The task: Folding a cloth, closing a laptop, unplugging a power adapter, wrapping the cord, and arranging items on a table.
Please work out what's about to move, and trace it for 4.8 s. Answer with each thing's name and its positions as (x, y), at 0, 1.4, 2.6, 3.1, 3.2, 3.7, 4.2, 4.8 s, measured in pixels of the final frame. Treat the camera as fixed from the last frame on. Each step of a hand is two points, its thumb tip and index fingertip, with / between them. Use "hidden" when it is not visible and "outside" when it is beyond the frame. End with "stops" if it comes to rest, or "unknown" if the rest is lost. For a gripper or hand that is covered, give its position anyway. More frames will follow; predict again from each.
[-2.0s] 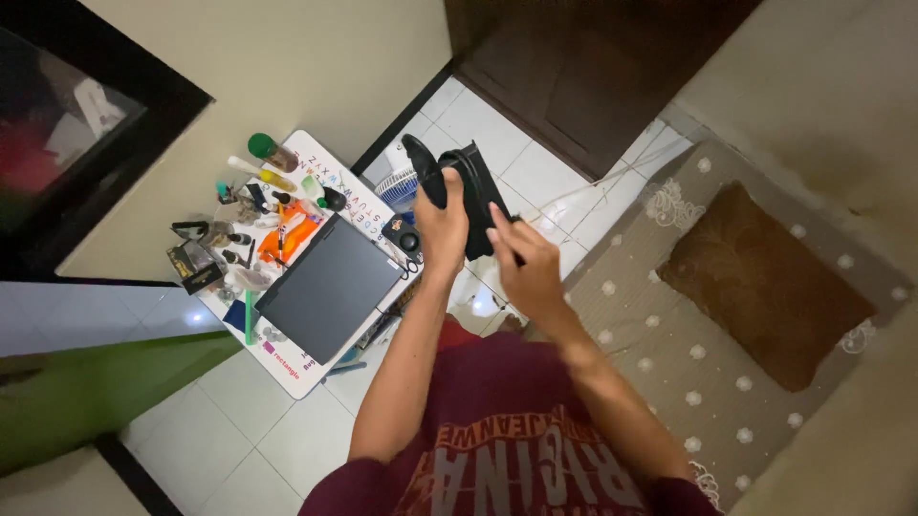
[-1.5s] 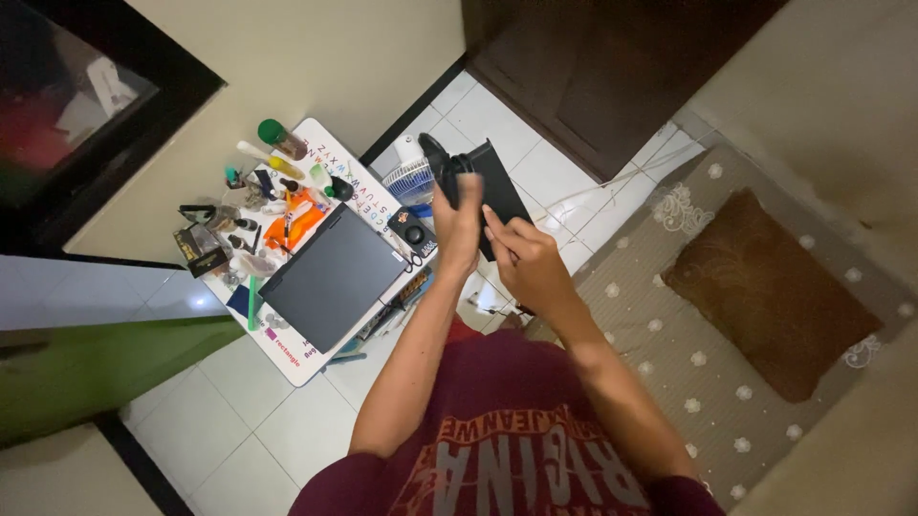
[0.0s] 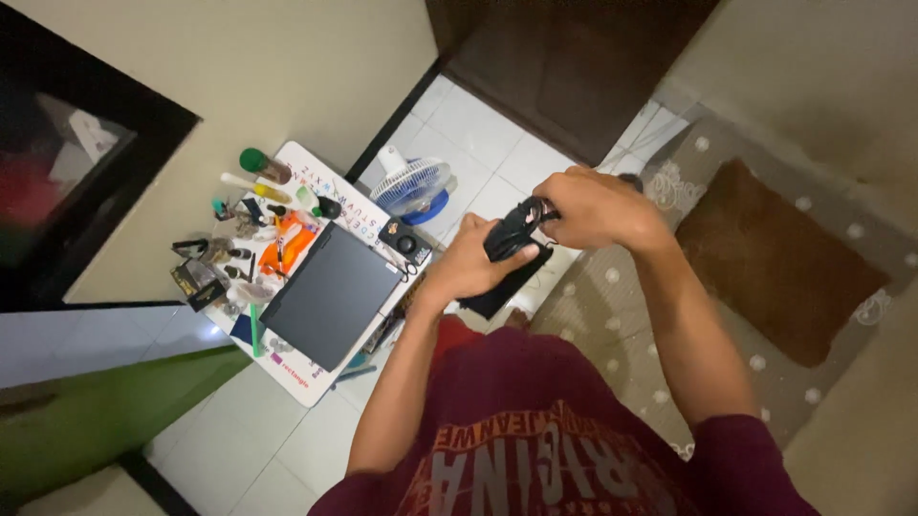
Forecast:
black power adapter with cord: (511, 255) (451, 206) (492, 238) (472, 215) (471, 214) (438, 194) (461, 217) (480, 244)
left hand: (538, 257)/(508, 252) (457, 170)/(434, 169) (521, 242)/(501, 235) (495, 200)/(473, 196) (484, 199)/(470, 200) (409, 150)/(411, 170) (485, 203)/(462, 185) (505, 251)/(489, 226)
right hand: (543, 233)/(556, 228) (473, 252)/(488, 204) (536, 182)/(544, 192) (509, 202)/(499, 189) (498, 223)/(494, 203) (503, 259)/(502, 251) (529, 247)/(532, 247) (520, 232)/(528, 219)

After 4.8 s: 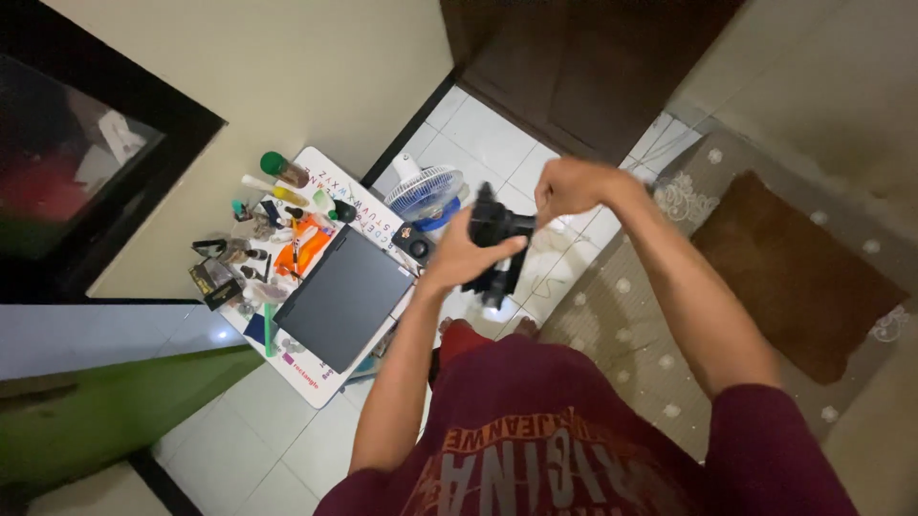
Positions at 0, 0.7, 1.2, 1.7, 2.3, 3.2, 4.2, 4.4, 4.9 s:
black power adapter with cord: (496, 241) (476, 209) (429, 227) (386, 314) (332, 369) (316, 306) (304, 316) stops
left hand: (521, 248)/(505, 223) (504, 194)/(485, 194) (453, 216)/(445, 226) (412, 295)/(396, 296) (281, 371)/(301, 332) (306, 308)/(313, 312) (312, 307)/(310, 324) (314, 313)/(313, 326) (317, 313)/(290, 327)
right hand: (535, 230)/(543, 218) (506, 208)/(508, 187) (450, 253)/(446, 231) (391, 348)/(367, 313) (365, 384)/(333, 373) (299, 315)/(315, 301) (308, 323)/(307, 291) (305, 327)/(305, 292) (313, 339)/(308, 297)

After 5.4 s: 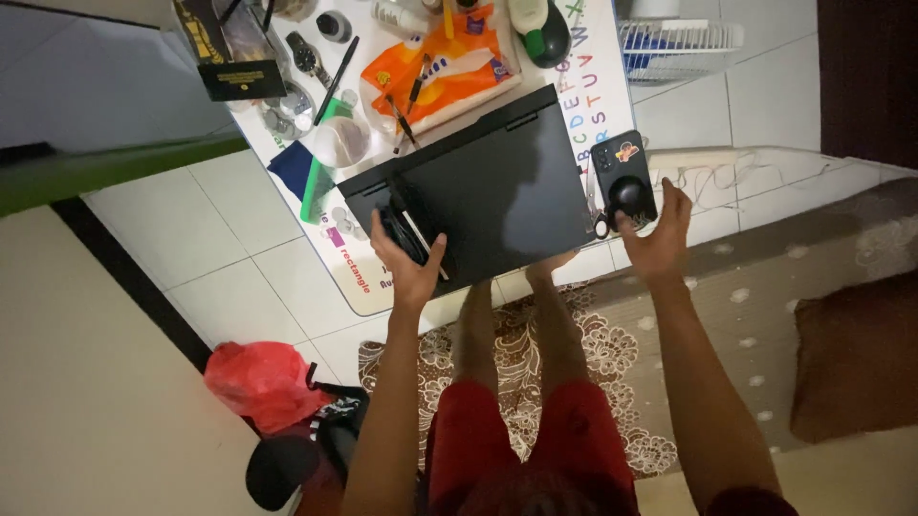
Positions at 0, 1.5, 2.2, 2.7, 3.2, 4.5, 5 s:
black power adapter with cord: (409, 236) (402, 250) (402, 250) (406, 245) (403, 228) (409, 237) (403, 258)
dark grey laptop: (468, 192) (468, 192) (468, 192) (468, 192) (468, 192) (466, 195) (474, 221)
black phone with stickers and round knob: (624, 182) (463, 201) (457, 208) (457, 208) (457, 208) (464, 207) (476, 239)
black computer mouse: (544, 37) (544, 37) (544, 37) (541, 35) (567, 51) (514, 191) (533, 230)
left hand: (440, 236)/(371, 210) (369, 264)/(356, 255) (358, 266)/(354, 257) (427, 246)/(378, 229) (429, 212)/(385, 218) (421, 246)/(378, 231) (429, 268)/(383, 245)
right hand: (620, 218)/(663, 180) (444, 229)/(480, 194) (543, 59)/(562, 38) (521, 58)/(549, 31) (539, 70)/(583, 49) (509, 201)/(554, 154) (533, 242)/(587, 195)

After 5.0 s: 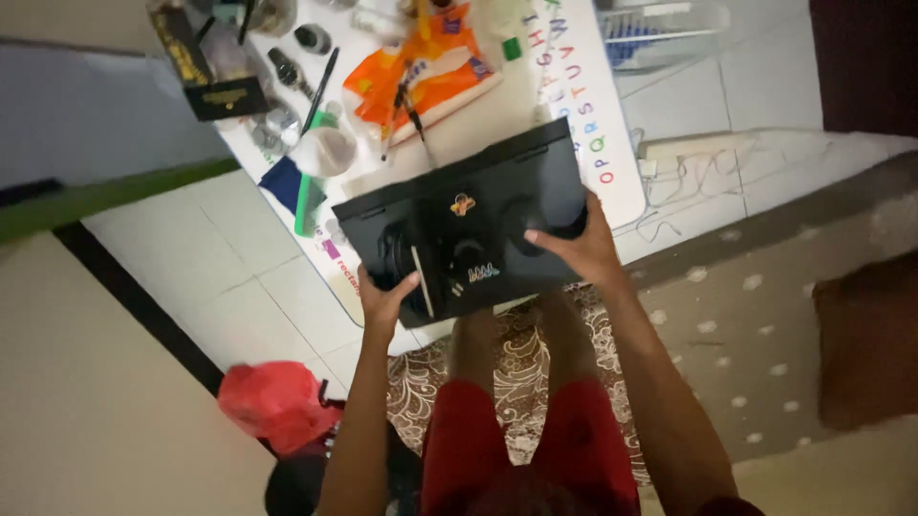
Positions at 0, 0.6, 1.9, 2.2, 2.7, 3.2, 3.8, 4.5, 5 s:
black power adapter with cord: (399, 267) (491, 351) (679, 358) (670, 360) (678, 363) stops
dark grey laptop: (468, 224) (565, 357) (674, 376) (672, 378) (680, 368) stops
black phone with stickers and round knob: (468, 241) (566, 372) (682, 379) stops
black computer mouse: (524, 226) (632, 390) (680, 399) (682, 401) (697, 403) (697, 403) hidden hidden hidden
left hand: (423, 273)/(377, 254) (519, 385)/(479, 327) (712, 380)/(702, 354) (702, 366)/(691, 350) (594, 285)/(586, 278) (676, 240)/(668, 225) (662, 227)/(659, 228) (649, 207)/(645, 202) (638, 173)/(620, 151)
right hand: (522, 237)/(576, 187) (639, 409)/(675, 380) (705, 417)/(697, 410) (683, 414)/(695, 411) (634, 323)/(630, 318) (651, 254)/(647, 246) (654, 273)/(660, 252) (658, 222)/(670, 207) (703, 233)/(720, 208)

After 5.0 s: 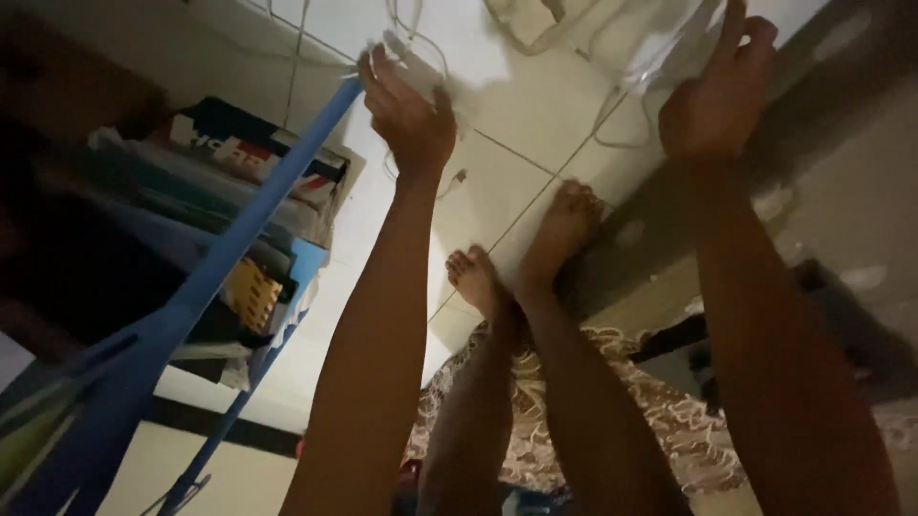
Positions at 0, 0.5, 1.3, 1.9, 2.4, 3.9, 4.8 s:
white charging cable: (409, 93) (469, 97) (547, 375) hidden hidden hidden hidden
left hand: (437, 76)/(378, 45) (423, 119)/(446, 114) outside unknown
right hand: (717, 92)/outside (489, 97)/(473, 87) (829, 340)/(795, 317) unknown

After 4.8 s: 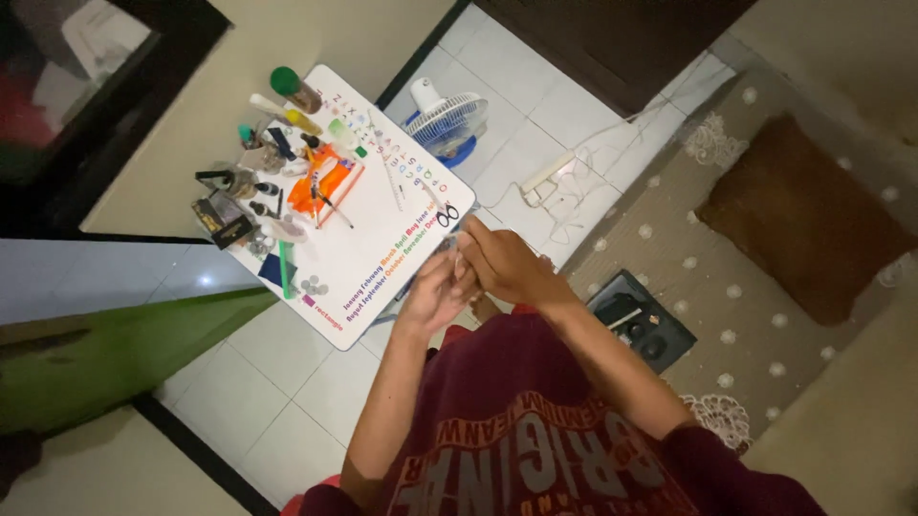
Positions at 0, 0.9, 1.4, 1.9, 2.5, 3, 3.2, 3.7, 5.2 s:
white charging cable: (462, 258) (435, 239) (453, 262) (469, 254) (478, 277) (431, 241) (427, 235) (476, 242) (483, 200)
left hand: (457, 252)/(461, 273) (382, 211)/(394, 228) (445, 231)/(461, 265) (460, 241)/(471, 278) (477, 245)/(492, 295) (378, 206)/(385, 232) (383, 208)/(402, 230) (478, 227)/(477, 273) (477, 174)/(462, 217)
right hand: (460, 240)/(467, 249) (482, 244)/(470, 230) (463, 282)/(451, 283) (475, 232)/(474, 262) (475, 243)/(477, 273) (501, 232)/(491, 222) (494, 262)/(480, 265) (496, 225)/(485, 227) (483, 177)/(477, 186)

